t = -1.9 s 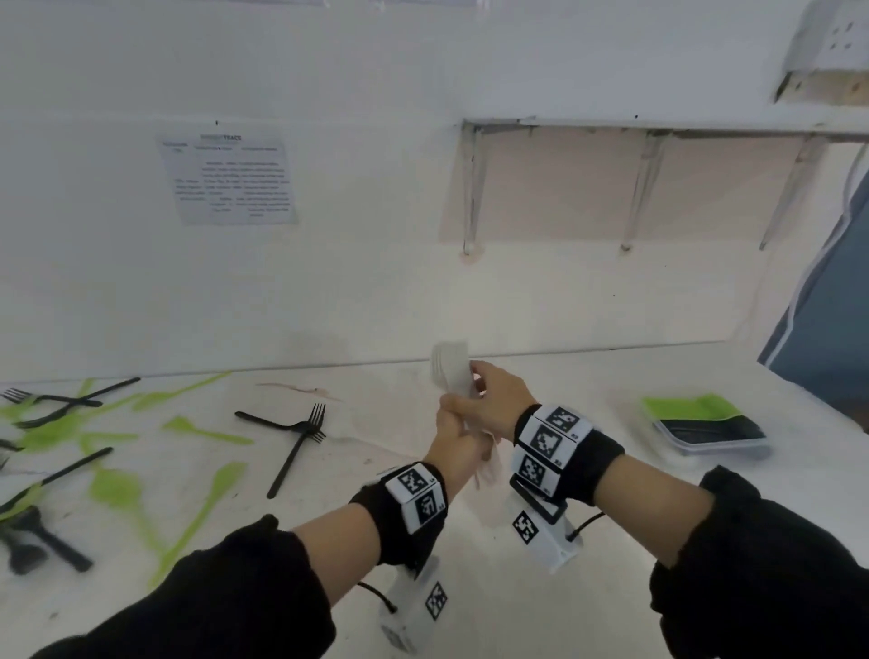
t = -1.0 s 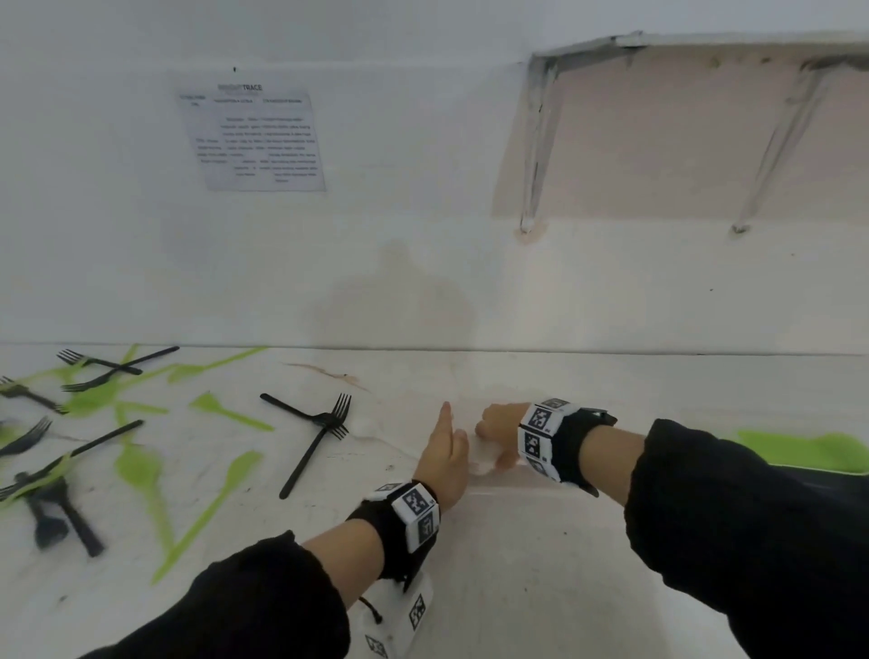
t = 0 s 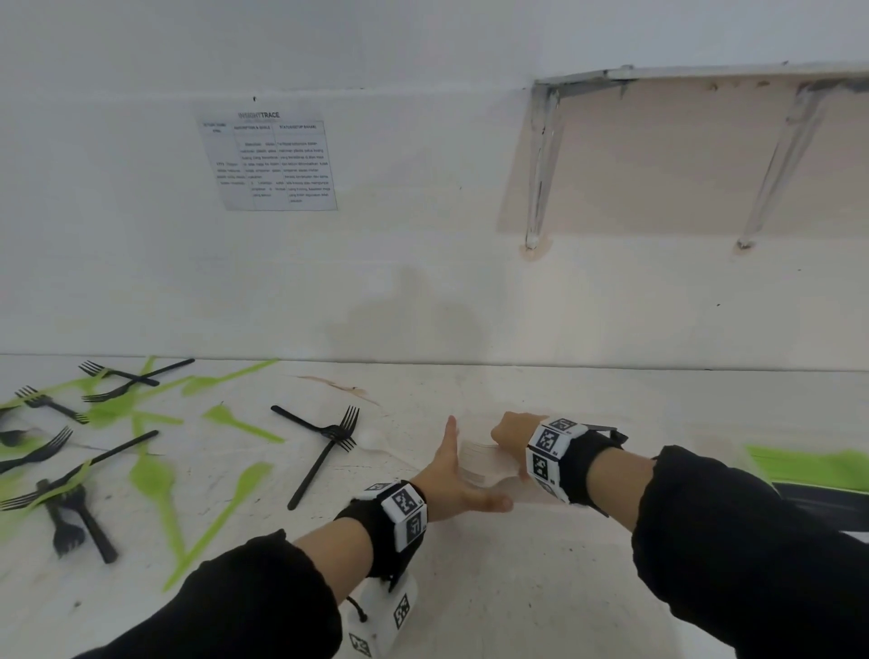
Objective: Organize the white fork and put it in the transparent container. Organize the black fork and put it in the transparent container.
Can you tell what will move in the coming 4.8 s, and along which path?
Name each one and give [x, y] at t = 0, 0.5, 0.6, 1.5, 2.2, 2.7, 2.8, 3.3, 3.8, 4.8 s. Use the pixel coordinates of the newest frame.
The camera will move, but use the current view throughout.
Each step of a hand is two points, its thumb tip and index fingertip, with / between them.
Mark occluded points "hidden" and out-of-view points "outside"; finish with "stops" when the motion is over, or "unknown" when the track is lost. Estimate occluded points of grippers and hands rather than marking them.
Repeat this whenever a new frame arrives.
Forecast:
black plastic fork: [312, 427] [312, 427] [312, 427] [312, 427] [288, 404] [315, 385] [307, 384] [205, 366] hidden hidden
black plastic fork: [324, 455] [324, 455] [324, 455] [324, 455] [324, 455] [327, 441] [320, 445] [158, 415] hidden hidden
bunch of black forks: hidden hidden hidden hidden hidden hidden hidden hidden [6, 497] [48, 437]
small bunch of black forks: hidden hidden hidden hidden hidden hidden hidden hidden [80, 492] [132, 400]
left hand: [510, 502]/[446, 416] [508, 511]/[445, 414] [508, 511]/[445, 415] [319, 513]/[328, 483] [233, 505]/[255, 489] [310, 459]/[312, 453] [298, 465]/[300, 462] [158, 433]/[146, 441] outside/[7, 514] [47, 439]/[41, 442]
right hand: [510, 449]/[506, 435] [512, 445]/[508, 431] [512, 450]/[508, 434] [369, 450]/[380, 441] [307, 398]/[298, 399] [317, 359]/[312, 363] [308, 359]/[303, 359] [154, 330]/[162, 342] [76, 523]/[109, 514] [115, 413]/[125, 436]

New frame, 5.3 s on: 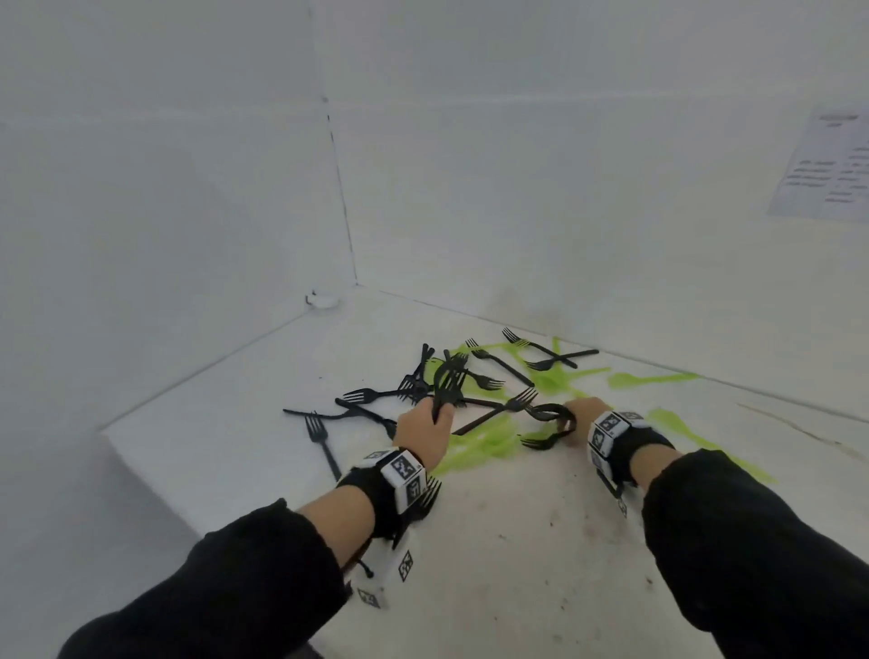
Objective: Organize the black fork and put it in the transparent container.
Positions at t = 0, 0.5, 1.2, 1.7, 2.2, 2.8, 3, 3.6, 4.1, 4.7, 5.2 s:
bunch of black forks: [441, 398] [399, 459] [392, 485] [392, 471] [396, 439] [399, 409] [403, 404] [401, 387] [412, 390] [418, 394] [407, 391]
small bunch of black forks: [554, 421] [596, 368] [430, 467] [431, 441] [429, 402] [429, 370] [428, 358] [425, 378] [430, 370] [432, 371] hidden
pair of black forks: [418, 508] [380, 534] hidden hidden hidden hidden hidden hidden hidden hidden hidden
left hand: [448, 400]/[442, 417] [420, 501]/[391, 474] [419, 464]/[420, 472] [388, 426]/[411, 472] [391, 404]/[407, 428] [397, 391]/[416, 403] [408, 388]/[417, 404] [409, 376]/[422, 382] [417, 375]/[435, 382] [419, 380]/[434, 385] [407, 370]/[434, 379]
right hand: [563, 437]/[563, 430] [595, 392]/[612, 387] [395, 447]/[405, 465] [408, 421]/[408, 436] [402, 392]/[406, 402] [396, 369]/[404, 380] [405, 362]/[405, 366] [410, 379]/[405, 381] [413, 380]/[412, 380] [415, 379]/[427, 376] [404, 379]/[415, 371]

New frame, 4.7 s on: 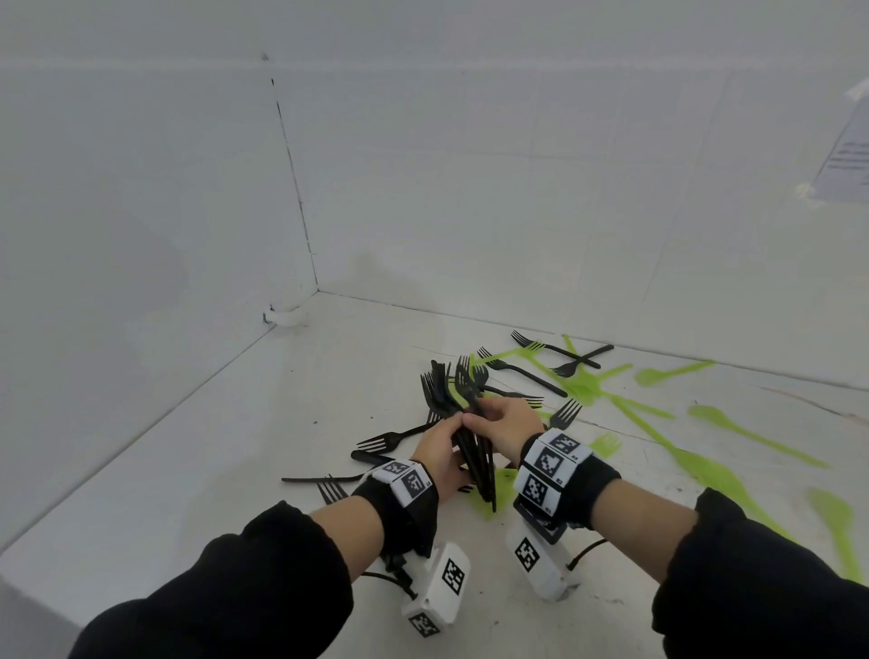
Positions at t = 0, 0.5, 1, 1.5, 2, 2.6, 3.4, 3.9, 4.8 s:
bunch of black forks: [464, 432] [451, 430] [419, 429] [406, 437] [409, 438] [364, 426] [314, 444] [290, 442] [307, 446]
few black forks: hidden hidden hidden hidden hidden [435, 473] [404, 423] [363, 480] [374, 448]
left hand: [463, 415]/[484, 419] [446, 405]/[483, 412] [421, 415]/[452, 414] [401, 413]/[426, 409] [392, 415]/[432, 418] [362, 402]/[380, 407] [319, 418]/[327, 419] [300, 418]/[306, 419] [312, 423]/[321, 423]
right hand: [459, 415]/[466, 406] [448, 418]/[452, 403] [422, 421]/[420, 410] [407, 436]/[411, 425] [407, 434]/[412, 414] [421, 448]/[422, 437] [441, 413]/[420, 402] [376, 502]/[371, 465] [392, 436]/[383, 432]

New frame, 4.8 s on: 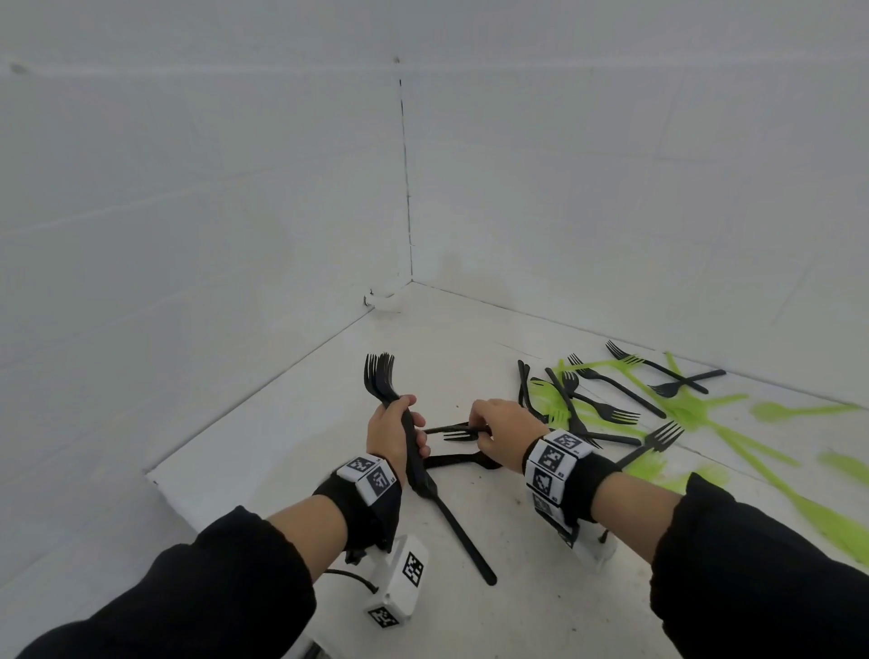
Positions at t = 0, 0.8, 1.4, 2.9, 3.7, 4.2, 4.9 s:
bunch of black forks: [402, 421] [405, 416] [484, 453] [414, 420] [430, 425] [451, 428] [506, 452]
handful of black forks: hidden hidden hidden [469, 426] [517, 403] [511, 357] [539, 437]
left hand: [408, 401]/[416, 402] [412, 400]/[423, 403] [483, 408]/[506, 445] [436, 403]/[430, 405] [450, 410]/[447, 413] [459, 407]/[462, 418] [516, 433]/[523, 428]
right hand: [480, 426]/[471, 421] [519, 424]/[485, 413] [503, 391]/[490, 384] [495, 426]/[486, 413] [552, 405]/[513, 394] [496, 381]/[510, 374] [524, 429]/[515, 432]

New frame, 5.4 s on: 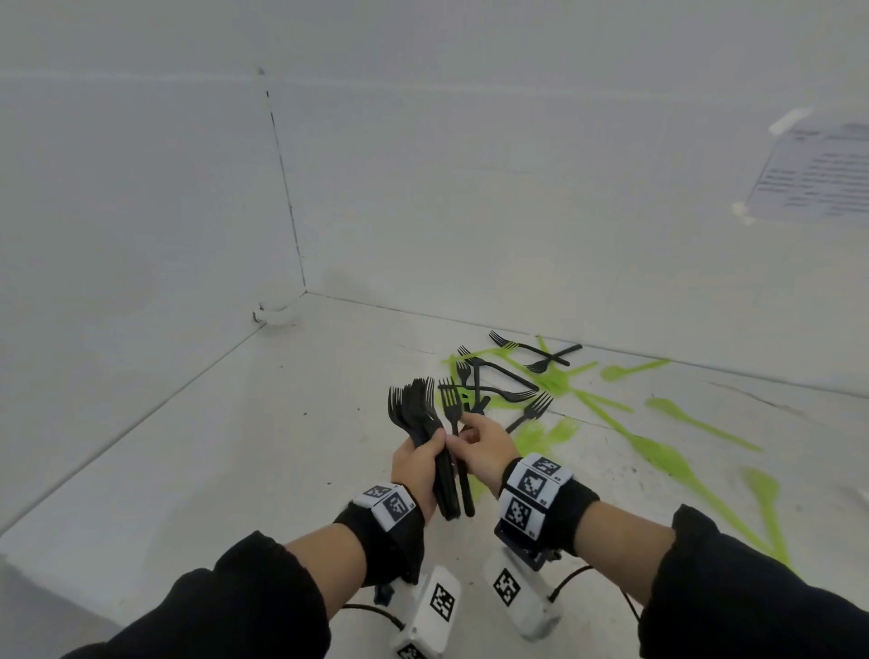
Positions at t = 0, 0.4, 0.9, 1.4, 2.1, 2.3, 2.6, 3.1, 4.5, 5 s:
bunch of black forks: [433, 446] [430, 437] [427, 434] [446, 429] [424, 417] [419, 416] [422, 420] [418, 427] [449, 435] [454, 426]
handful of black forks: [459, 438] [448, 423] [457, 415] [460, 410] [463, 404] [465, 405] [482, 372] [460, 379] [470, 365] [477, 390]
left hand: [440, 435]/[447, 431] [439, 426]/[444, 418] [437, 423]/[441, 425] [471, 425]/[466, 422] [435, 399]/[437, 407] [431, 403]/[433, 407] [434, 412]/[435, 413] [430, 419]/[430, 419] [453, 416]/[462, 427] [461, 416]/[466, 417]
right hand: [445, 434]/[442, 420] [441, 416]/[434, 409] [469, 408]/[459, 410] [515, 414]/[525, 416] [464, 428]/[453, 411] [465, 418]/[462, 411] [503, 366]/[492, 367] [466, 380]/[459, 371] [481, 379]/[480, 381] [476, 415]/[479, 397]

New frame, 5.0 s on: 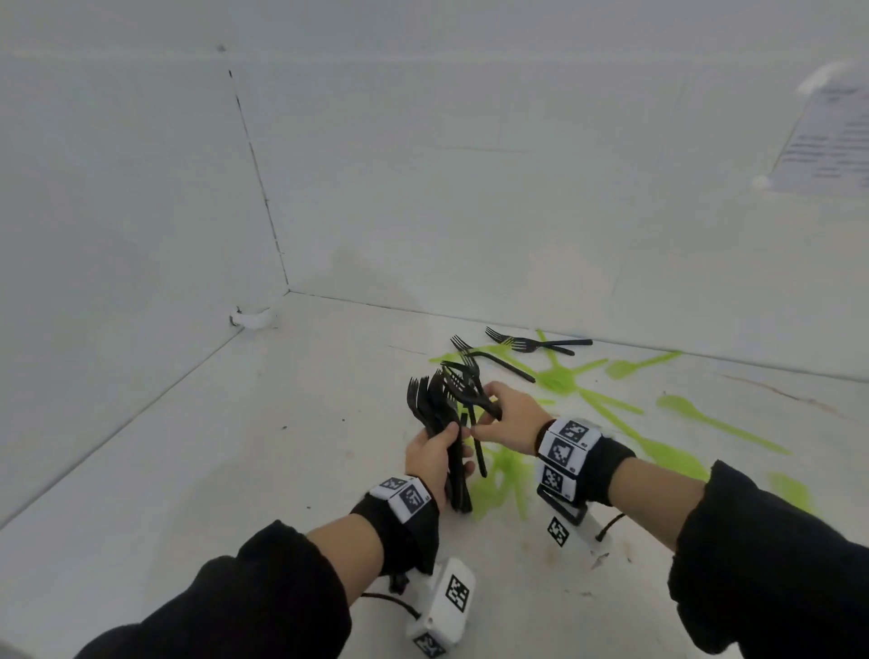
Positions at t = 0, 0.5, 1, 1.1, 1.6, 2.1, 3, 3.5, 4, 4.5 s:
bunch of black forks: [447, 440] [463, 468] [512, 502] [533, 503] [648, 526] [714, 542] [698, 518] [687, 503] stops
handful of black forks: [471, 398] [484, 444] [542, 477] [563, 480] [684, 497] [751, 512] [753, 497] [741, 477] [755, 480] [747, 497]
left hand: [454, 428]/[460, 429] [476, 461]/[480, 451] [508, 483]/[529, 486] [526, 487]/[541, 485] [646, 506]/[666, 507] [722, 517]/[733, 518] [706, 500]/[704, 492] [707, 491]/[708, 488] [705, 483]/[706, 481] [701, 481]/[709, 480]
right hand: [470, 427]/[474, 406] [483, 459]/[480, 461] [526, 497]/[529, 506] [535, 494]/[538, 499] [652, 520]/[657, 512] [719, 530]/[715, 521] [725, 508]/[719, 497] [724, 498]/[722, 496] [718, 487]/[725, 481] [710, 493]/[711, 484]

